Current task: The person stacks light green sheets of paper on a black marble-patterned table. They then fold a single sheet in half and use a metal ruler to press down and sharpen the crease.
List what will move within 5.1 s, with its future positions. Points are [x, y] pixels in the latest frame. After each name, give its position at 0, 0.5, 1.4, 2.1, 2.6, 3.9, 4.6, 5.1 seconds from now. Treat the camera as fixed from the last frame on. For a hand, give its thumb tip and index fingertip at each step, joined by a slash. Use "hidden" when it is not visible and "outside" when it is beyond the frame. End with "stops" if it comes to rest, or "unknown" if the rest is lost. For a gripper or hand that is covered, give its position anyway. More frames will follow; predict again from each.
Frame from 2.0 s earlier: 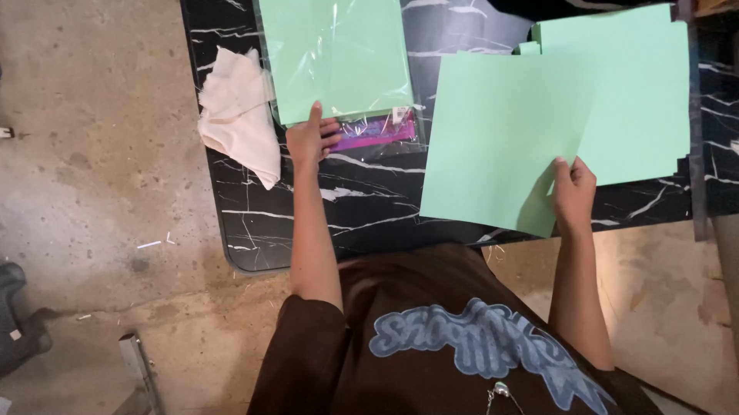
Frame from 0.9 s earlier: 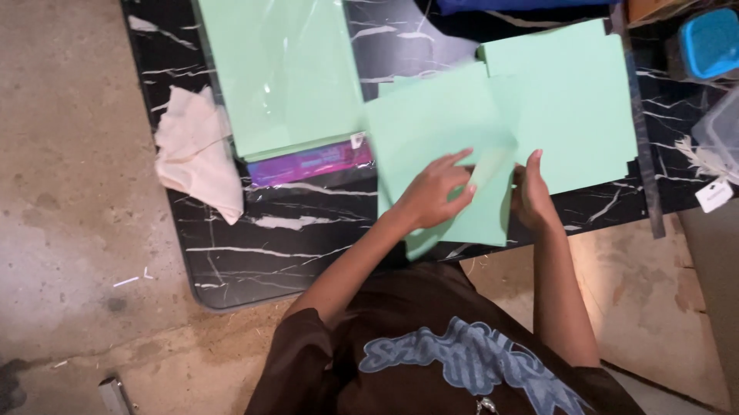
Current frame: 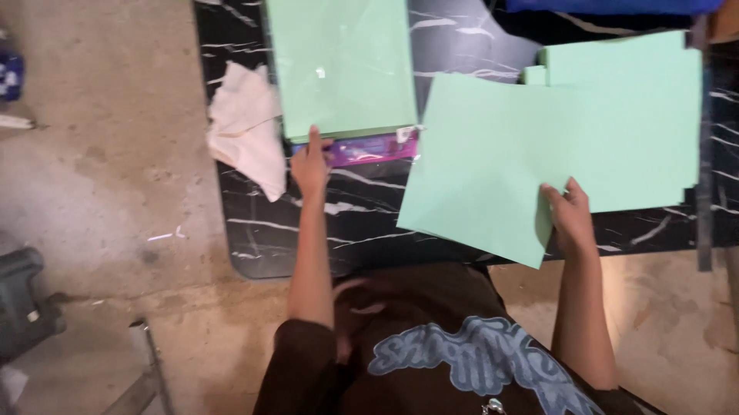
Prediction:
bunch of light green paper sheets: [494, 165] [499, 169] [472, 174] [482, 177] [499, 170] [485, 180] [491, 170] [494, 171]
light green paper sheet: [343, 60] [343, 71] [486, 178] [484, 176] hidden hidden hidden hidden
light green paper sheet: hidden hidden hidden hidden [342, 53] [500, 151] hidden hidden
left hand: [312, 127]/[329, 143] [323, 140]/[331, 154] [499, 247]/[482, 242] [504, 257]/[492, 253] [320, 126]/[329, 148] [503, 241]/[503, 232] [314, 108]/[324, 133] [313, 147]/[320, 154]
right hand: [544, 186]/[544, 181] [542, 192]/[543, 185] [566, 173]/[544, 179] [523, 184]/[530, 192] [543, 177]/[545, 184] [544, 190]/[534, 182] [530, 187]/[539, 172] [535, 188]/[542, 173]

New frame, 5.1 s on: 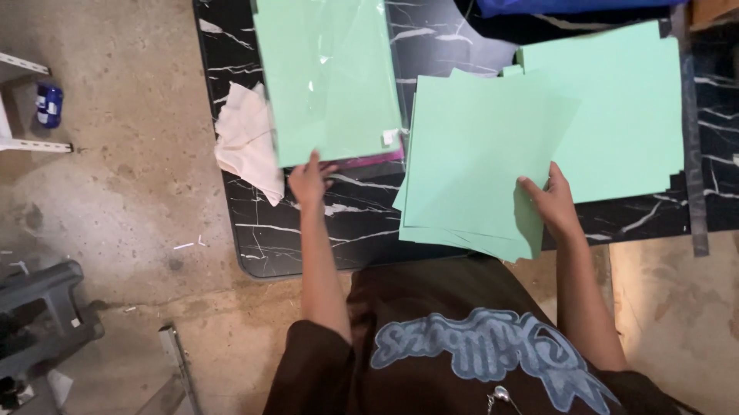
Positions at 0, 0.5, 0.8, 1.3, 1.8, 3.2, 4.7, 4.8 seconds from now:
light green paper sheet: [331, 78] [344, 103] [479, 149] hidden hidden hidden hidden hidden
light green paper sheet: hidden hidden hidden hidden [330, 55] [407, 142] hidden hidden
left hand: [313, 151]/[321, 157] [411, 161]/[414, 160] [488, 219]/[472, 217] [351, 156]/[343, 152] [301, 126]/[317, 143] [478, 185]/[478, 163] [313, 123]/[326, 140] [314, 124]/[326, 138]
right hand: [522, 178]/[530, 163] [521, 177]/[527, 164] [528, 168]/[524, 158] [518, 171]/[525, 156] [519, 174]/[529, 161] [536, 164]/[534, 164] [505, 180]/[518, 176] [506, 180]/[518, 177]

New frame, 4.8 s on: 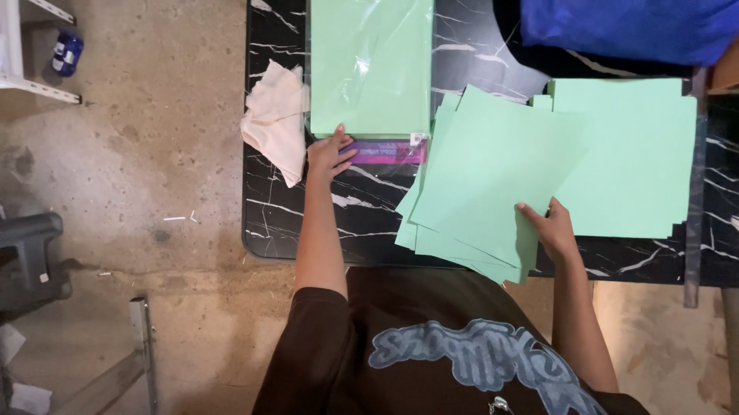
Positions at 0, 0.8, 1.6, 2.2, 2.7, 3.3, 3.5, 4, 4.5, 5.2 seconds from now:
bunch of light green paper sheets: [494, 183] [495, 184] [487, 192] [501, 188] [489, 187] [482, 185] [481, 191] [505, 201] [489, 192] [500, 196]
light green paper sheet: [369, 63] [345, 171] [477, 188] hidden hidden hidden hidden hidden hidden hidden
light green paper sheet: hidden hidden hidden hidden [370, 65] [357, 143] [314, 193] [469, 176] hidden hidden
left hand: [341, 124]/[349, 139] [290, 197]/[294, 217] [488, 258]/[478, 254] [348, 131]/[354, 143] [342, 127]/[350, 144] [309, 201]/[312, 194] [259, 172]/[261, 154] [491, 247]/[516, 228] [439, 193]/[440, 176] [339, 120]/[346, 140]
right hand: [519, 206]/[529, 205] [526, 204]/[528, 199] [538, 201]/[538, 205] [539, 207]/[548, 208] [523, 216]/[531, 207] [511, 216]/[521, 204] [523, 224]/[527, 205] [530, 223]/[530, 205] [529, 215]/[546, 210] [545, 215]/[547, 215]

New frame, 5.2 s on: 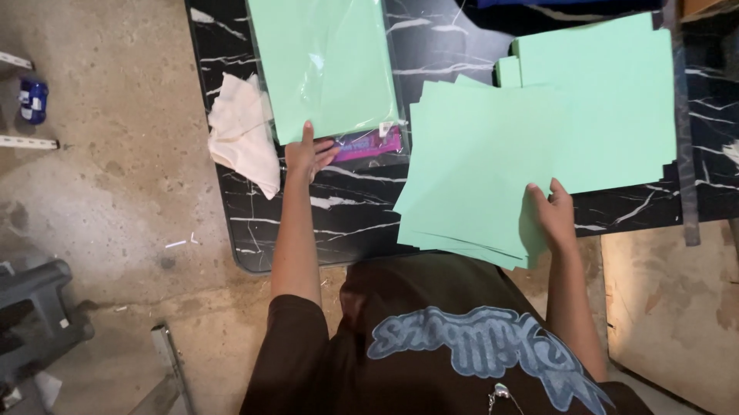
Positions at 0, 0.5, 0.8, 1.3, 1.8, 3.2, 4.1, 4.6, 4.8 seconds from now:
bunch of light green paper sheets: [485, 172] [487, 171] [488, 173] [499, 187] [480, 172] [490, 161] [488, 168] [501, 171] [472, 167]
light green paper sheet: [326, 63] [332, 89] [315, 148] [416, 116] [474, 174] hidden hidden hidden hidden
light green paper sheet: hidden hidden hidden hidden hidden [330, 76] [300, 198] [438, 144] [467, 156]
left hand: [308, 121]/[321, 139] [310, 158]/[319, 165] [271, 178]/[285, 190] [498, 198]/[476, 193] [495, 243]/[496, 237] [307, 130]/[316, 143] [253, 176]/[260, 170] [491, 221]/[519, 204] [499, 237]/[525, 227]
right hand: [532, 185]/[535, 184] [533, 187]/[534, 186] [536, 186]/[548, 178] [536, 188]/[534, 185] [516, 197]/[530, 184] [525, 180]/[535, 169] [522, 187]/[528, 172] [523, 187]/[527, 177] [539, 173]/[533, 171]

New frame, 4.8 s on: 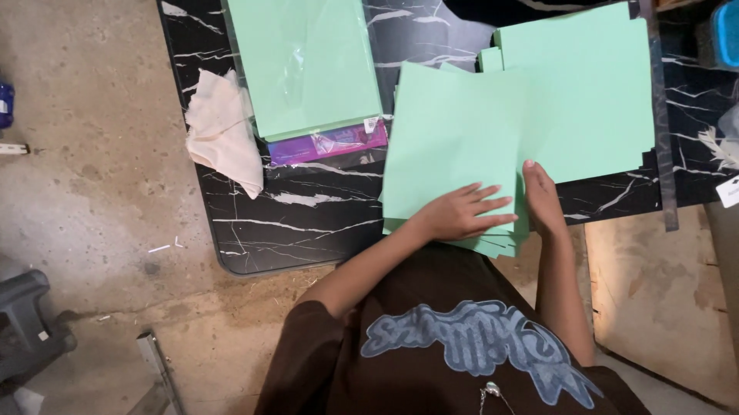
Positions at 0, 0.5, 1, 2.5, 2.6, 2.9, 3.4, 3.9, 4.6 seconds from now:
light green paper sheet: hidden hidden [314, 67] [302, 172] [284, 197] [365, 146] [464, 142] hidden hidden
light green paper sheet: hidden hidden hidden hidden [316, 90] [316, 90] [316, 90] [316, 90] [312, 120]
left hand: [490, 228]/[516, 217] [365, 148]/[347, 130] [298, 124]/[306, 137] [223, 200]/[239, 204] [199, 196]/[220, 201] [393, 186]/[402, 166] [482, 216]/[489, 210] [333, 161]/[351, 168] [270, 180]/[276, 177]
right hand: [528, 163]/[522, 161] [508, 180]/[516, 179] [508, 178]/[515, 177] [508, 182]/[511, 180] [510, 181]/[511, 179] [509, 182]/[512, 180] [522, 171]/[521, 177] [506, 183]/[513, 177] [506, 185]/[511, 179]

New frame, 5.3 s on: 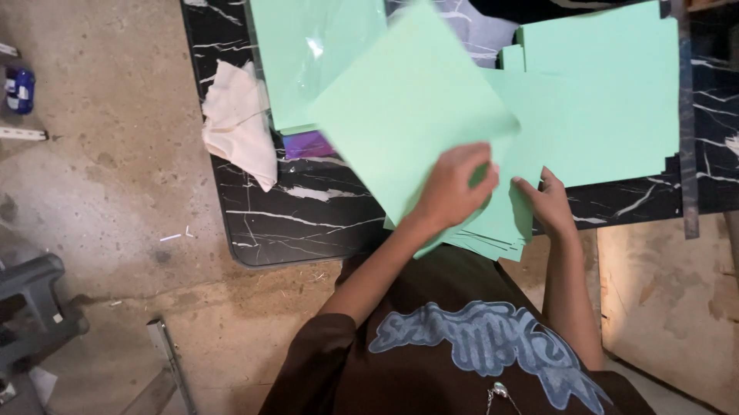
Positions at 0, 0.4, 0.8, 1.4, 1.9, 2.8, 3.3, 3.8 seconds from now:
bunch of light green paper sheets: [497, 167] [475, 154] [476, 153] [472, 152] [471, 149] [471, 150] [492, 157] [473, 150]
light green paper sheet: [410, 121] [497, 140] [494, 141] hidden hidden hidden hidden hidden
light green paper sheet: hidden hidden hidden hidden [327, 60] [325, 115] [422, 127] [473, 146]
left hand: [490, 165]/[486, 167] [485, 211]/[485, 203] [486, 219]/[481, 210] [401, 156]/[400, 151] [295, 107]/[311, 130] [268, 141]/[284, 140] [504, 185]/[488, 197] [500, 217]/[504, 209]
right hand: [516, 180]/[519, 171] [530, 170]/[521, 174] [566, 156]/[535, 154] [508, 174]/[517, 169] [517, 165]/[516, 166] [515, 166]/[516, 167] [522, 164]/[516, 164] [549, 151]/[523, 162]

